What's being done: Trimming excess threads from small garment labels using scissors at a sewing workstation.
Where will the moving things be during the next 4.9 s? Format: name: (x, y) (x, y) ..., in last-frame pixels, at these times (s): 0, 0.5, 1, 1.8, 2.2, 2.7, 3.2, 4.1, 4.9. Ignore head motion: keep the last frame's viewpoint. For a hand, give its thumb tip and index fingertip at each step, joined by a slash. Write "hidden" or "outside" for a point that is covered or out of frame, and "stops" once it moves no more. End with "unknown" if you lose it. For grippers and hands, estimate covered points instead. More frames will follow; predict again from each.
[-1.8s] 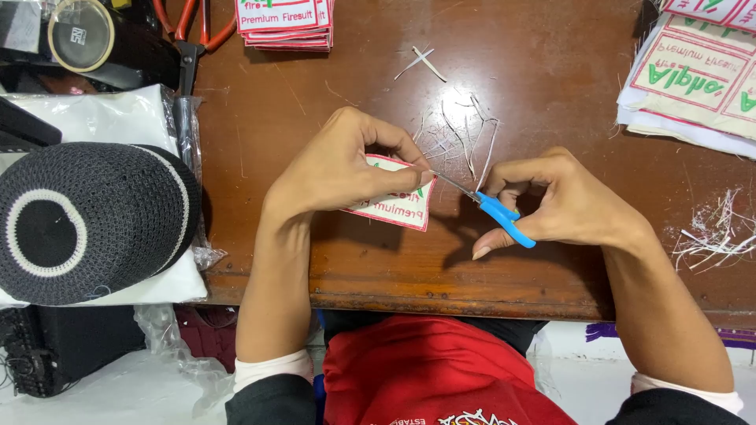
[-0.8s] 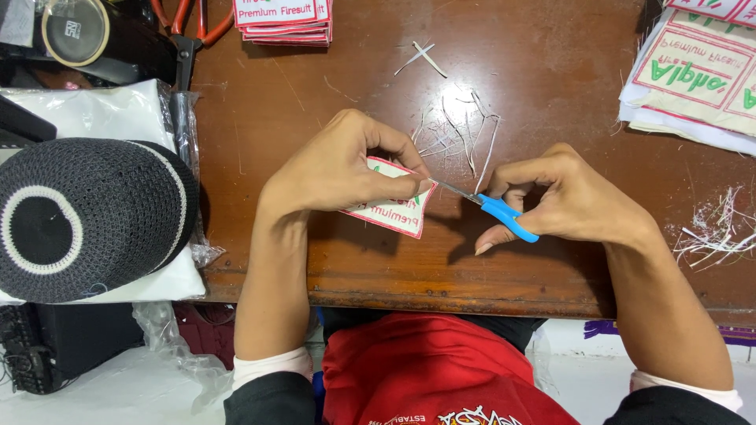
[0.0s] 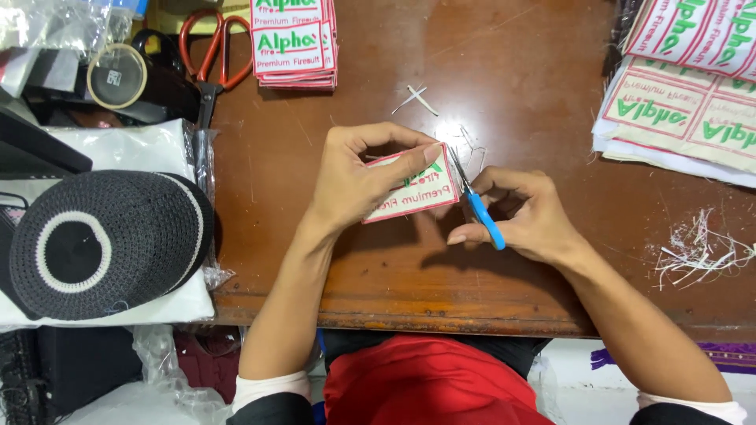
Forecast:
embroidered Alpha label: (409, 185) (425, 189) (428, 189) (427, 188) (430, 187) (429, 170) (434, 162) (416, 169) (396, 179)
small blue-handled scissors: (474, 198) (478, 199) (480, 198) (478, 199) (477, 198) (498, 165) (535, 150) (507, 183) (482, 201)
left hand: (443, 160)/(441, 148) (452, 155)/(450, 144) (455, 154)/(453, 145) (453, 152)/(451, 143) (453, 152)/(451, 143) (444, 135)/(442, 122) (445, 133)/(443, 121) (446, 155)/(432, 153) (439, 174)/(431, 176)
right hand: (453, 238)/(468, 211) (449, 234)/(467, 212) (450, 230)/(470, 208) (446, 227)/(469, 206) (445, 222)/(468, 203) (465, 195)/(486, 174) (494, 178)/(521, 156) (480, 229)/(499, 197) (469, 241)/(481, 211)

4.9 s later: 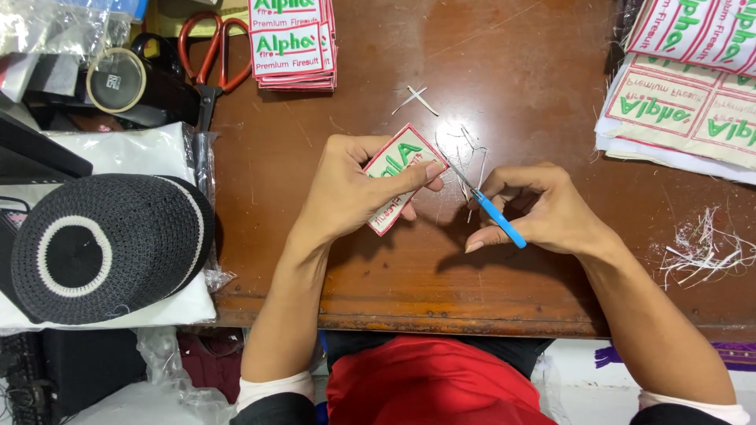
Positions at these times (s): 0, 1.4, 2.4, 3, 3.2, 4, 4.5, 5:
right hand: (470, 240)/(482, 210) (460, 237)/(477, 213) (457, 239)/(476, 212) (456, 232)/(476, 210) (457, 239)/(476, 210) (455, 236)/(474, 211) (455, 237)/(474, 212) (454, 242)/(473, 213)

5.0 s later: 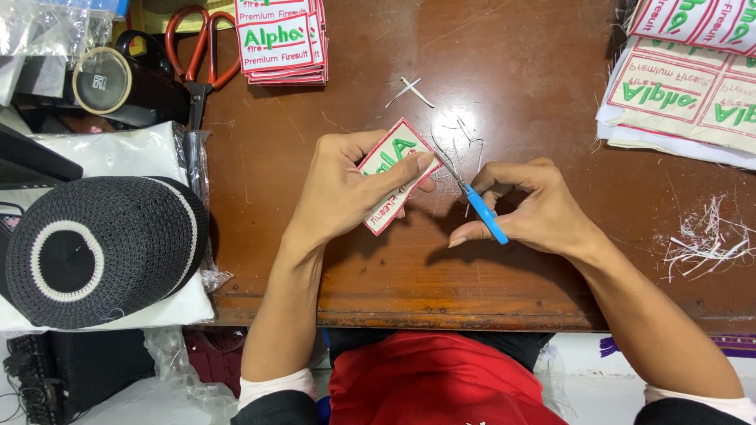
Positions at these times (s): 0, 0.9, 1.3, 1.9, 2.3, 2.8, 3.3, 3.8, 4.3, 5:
embroidered Alpha label: (391, 175) (393, 177) (394, 177) (393, 168) (388, 162) (404, 162) (454, 168) (473, 178) (470, 174) (468, 145)
small blue-handled scissors: (470, 194) (471, 193) (470, 193) (486, 173) (486, 177) (513, 156) (519, 144) (531, 151) (535, 140) (552, 130)
left hand: (434, 164)/(427, 171) (436, 165)/(427, 177) (438, 165)/(429, 176) (439, 156)/(431, 167) (435, 154)/(424, 157) (442, 157)/(440, 149) (490, 165)/(483, 144) (481, 172)/(469, 136) (439, 133)/(443, 132) (458, 162)/(458, 154)
right hand: (450, 238)/(469, 208) (450, 231)/(470, 209) (452, 234)/(471, 210) (460, 211)/(475, 189) (460, 225)/(476, 197) (471, 195)/(497, 171) (472, 189)/(503, 155) (488, 187)/(517, 157) (489, 179)/(512, 154) (506, 149)/(537, 127)

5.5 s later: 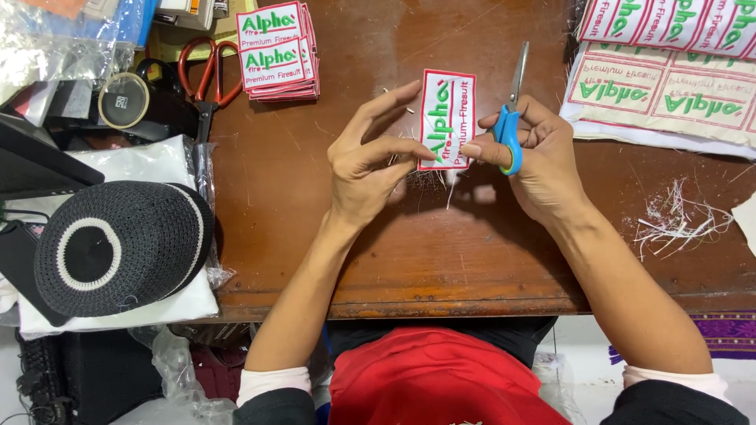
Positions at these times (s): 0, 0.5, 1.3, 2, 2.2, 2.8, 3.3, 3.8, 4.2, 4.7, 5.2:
embroidered Alpha label: (446, 120) (459, 109) (466, 105) (434, 125) (432, 138) (426, 156) (395, 123) (401, 129) (400, 128) (431, 138) (452, 115)
small blue-handled scissors: (509, 118) (516, 120) (512, 125) (481, 146) (474, 151) (494, 129) (442, 174) (445, 168) (445, 170) (501, 124) (525, 104)
left hand: (416, 149)/(433, 148) (466, 167)/(466, 147) (461, 158)/(456, 144) (447, 163)/(443, 155) (456, 188)/(446, 179) (446, 169)/(443, 164) (401, 114)/(403, 112) (406, 119)/(409, 114) (399, 113)/(403, 110) (433, 134)/(433, 128) (430, 160)/(400, 121)
right hand: (466, 152)/(489, 127) (472, 144)/(511, 130) (470, 141)/(510, 125) (463, 151)/(483, 131) (465, 167)/(478, 149) (463, 148)/(493, 128) (428, 207)/(434, 202) (436, 192)/(431, 193) (428, 200)/(440, 196) (462, 138)/(494, 122) (480, 120)/(513, 109)

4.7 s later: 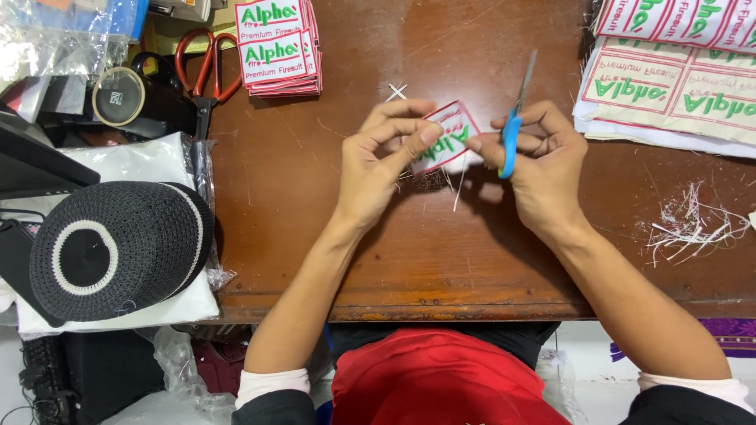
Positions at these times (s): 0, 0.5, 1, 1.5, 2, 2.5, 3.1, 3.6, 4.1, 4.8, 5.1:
embroidered Alpha label: (438, 138) (461, 114) (434, 147) (428, 158) (413, 140) (414, 142) (412, 144) (425, 162) (441, 124) (444, 127) (446, 170)
small blue-handled scissors: (513, 124) (539, 103) (524, 113) (516, 116) (460, 174) (461, 171) (487, 150) (510, 125) (509, 131) (500, 138) (502, 141)
left hand: (441, 135)/(441, 128) (438, 162)/(406, 120) (443, 144)/(434, 101) (445, 145)/(429, 83) (421, 134)/(412, 102) (418, 135)/(414, 107) (420, 128)/(397, 79) (445, 154)/(421, 88) (455, 165)/(452, 148) (447, 145)/(446, 146) (456, 171)/(445, 161)
right hand: (471, 138)/(505, 122) (490, 120)/(525, 108) (476, 136)/(502, 123) (473, 140)/(497, 128) (445, 212)/(457, 198) (445, 207)/(457, 197) (457, 183)/(469, 160) (472, 144)/(502, 124) (473, 145)/(506, 123) (469, 149)/(502, 126) (467, 156)/(502, 132)

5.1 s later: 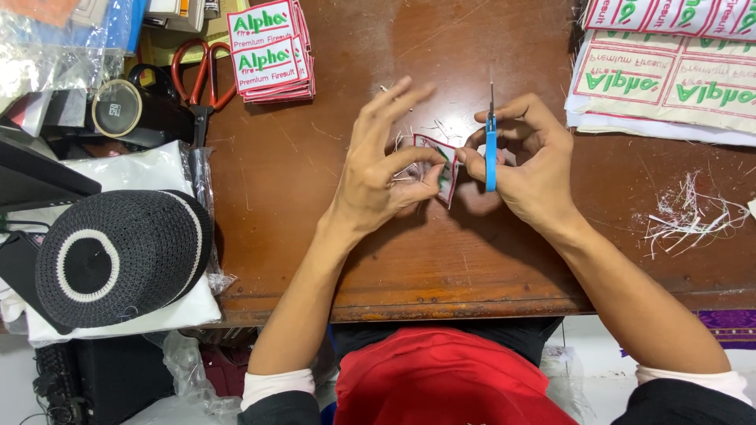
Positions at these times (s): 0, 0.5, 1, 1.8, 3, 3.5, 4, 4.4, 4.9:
embroidered Alpha label: (437, 168) (448, 179) (455, 167) (444, 132) (433, 123) (443, 129) (464, 108) (437, 144) (450, 147)
small blue-handled scissors: (491, 137) (479, 142) (480, 136) (451, 174) (526, 114) (516, 105) (542, 92) (503, 123) (495, 128)
left hand: (448, 169)/(436, 159) (442, 153)/(443, 148) (434, 155)/(435, 151) (410, 129)/(409, 122) (400, 121)/(402, 121) (405, 127)/(410, 124) (396, 158)/(398, 140) (426, 145)/(411, 110) (443, 142)/(440, 130)
right hand: (457, 153)/(491, 128) (444, 167)/(472, 118) (455, 152)/(482, 110) (436, 209)/(446, 195) (477, 135)/(518, 118) (473, 137)/(513, 114) (492, 114)/(541, 103) (463, 149)/(502, 124) (459, 142)/(488, 120)

